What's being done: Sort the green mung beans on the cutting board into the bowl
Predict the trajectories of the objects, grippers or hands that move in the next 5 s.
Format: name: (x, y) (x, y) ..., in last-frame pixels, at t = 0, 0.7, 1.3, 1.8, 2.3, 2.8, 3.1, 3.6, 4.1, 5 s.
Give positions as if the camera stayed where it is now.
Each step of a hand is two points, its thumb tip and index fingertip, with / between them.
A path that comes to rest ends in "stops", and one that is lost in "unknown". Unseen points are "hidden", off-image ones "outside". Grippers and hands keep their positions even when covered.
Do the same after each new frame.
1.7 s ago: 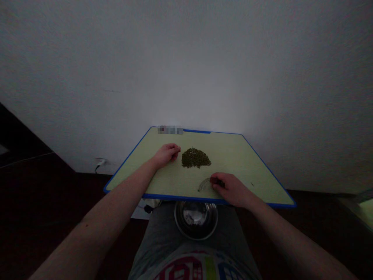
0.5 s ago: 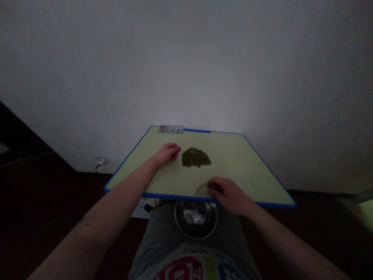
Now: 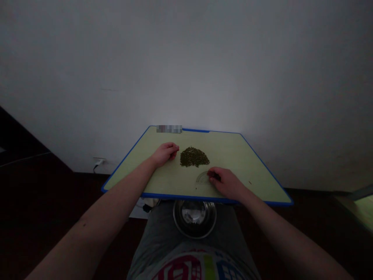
clear plastic protractor: (205, 178) (204, 189) (206, 167) (209, 160) (207, 164) (209, 163) (207, 163) (204, 161) (204, 165) (202, 179)
right hand: (213, 179)/(208, 177) (213, 189)/(209, 189) (213, 169)/(209, 166) (214, 163)/(211, 161) (211, 168)/(208, 165) (215, 166)/(212, 164) (214, 166)/(211, 163) (210, 165)/(207, 163) (211, 168)/(207, 166) (211, 180)/(206, 178)

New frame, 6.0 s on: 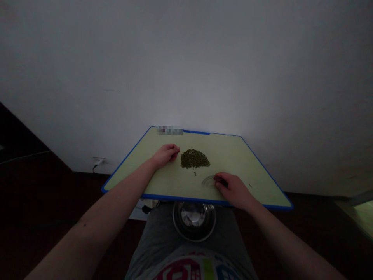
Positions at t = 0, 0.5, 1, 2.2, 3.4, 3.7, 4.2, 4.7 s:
clear plastic protractor: (211, 182) (201, 171) (200, 188) (203, 169) (202, 192) (208, 188) (204, 168) (201, 173)
right hand: (218, 184)/(213, 181) (207, 173)/(204, 169) (208, 189)/(204, 188) (209, 171)/(205, 168) (210, 192)/(206, 191) (216, 190)/(212, 188) (211, 170)/(207, 167) (207, 175)/(203, 171)

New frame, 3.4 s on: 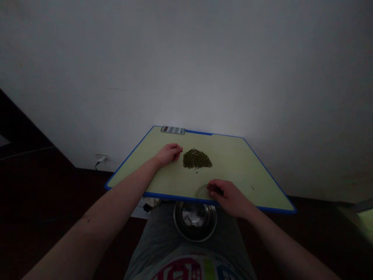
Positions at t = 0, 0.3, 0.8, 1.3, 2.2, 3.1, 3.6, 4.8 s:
clear plastic protractor: (205, 192) (211, 189) (207, 168) (204, 173) (201, 191) (205, 168) (199, 182) (207, 192)
right hand: (213, 193)/(208, 192) (219, 190)/(215, 188) (214, 171)/(210, 167) (210, 175)/(206, 171) (210, 191)/(205, 189) (212, 171)/(208, 167) (207, 183)/(202, 181) (215, 194)/(211, 192)

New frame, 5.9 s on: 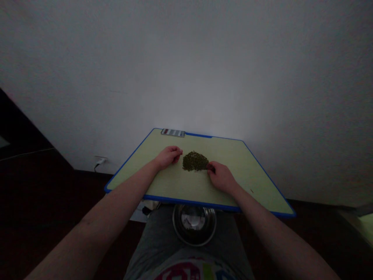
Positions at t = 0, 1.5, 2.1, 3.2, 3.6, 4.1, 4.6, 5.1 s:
clear plastic protractor: (204, 167) (201, 194) (199, 172) (194, 175) (193, 180) (196, 186) (200, 192) (202, 194)
right hand: (210, 171)/(207, 168) (209, 195)/(205, 194) (205, 176)/(202, 172) (200, 176)/(196, 174) (199, 181)/(196, 179) (203, 186)/(199, 185) (208, 192)/(204, 191) (210, 193)/(206, 192)

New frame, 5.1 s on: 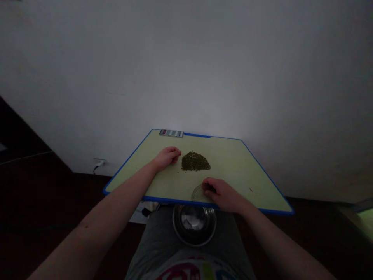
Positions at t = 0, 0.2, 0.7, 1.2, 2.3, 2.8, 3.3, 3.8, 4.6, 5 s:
clear plastic protractor: (200, 194) (201, 193) (194, 177) (184, 170) (191, 191) (188, 192) (195, 194) (200, 184) (190, 167) (185, 167)
right hand: (208, 192)/(205, 192) (210, 193)/(207, 192) (200, 179)/(196, 176) (190, 171)/(186, 169) (200, 188)/(195, 189) (196, 189)/(191, 188) (202, 192)/(198, 192) (208, 186)/(204, 184) (196, 171)/(193, 168) (191, 171)/(187, 168)

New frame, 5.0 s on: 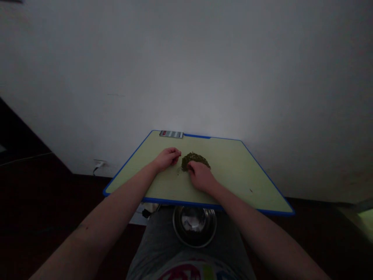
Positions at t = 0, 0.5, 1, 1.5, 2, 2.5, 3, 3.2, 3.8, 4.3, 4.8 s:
clear plastic protractor: (185, 168) (181, 177) (187, 183) (194, 184) (196, 190) (202, 187) (208, 192) (208, 194) (209, 196) (208, 190) (196, 168)
right hand: (191, 172)/(187, 169) (187, 177)/(184, 176) (194, 182)/(190, 182) (201, 186)/(198, 185) (205, 192)/(201, 190) (210, 190)/(205, 187) (216, 194)/(213, 193) (217, 196)/(213, 194) (218, 198)/(214, 197) (216, 192)/(212, 190) (201, 171)/(199, 168)

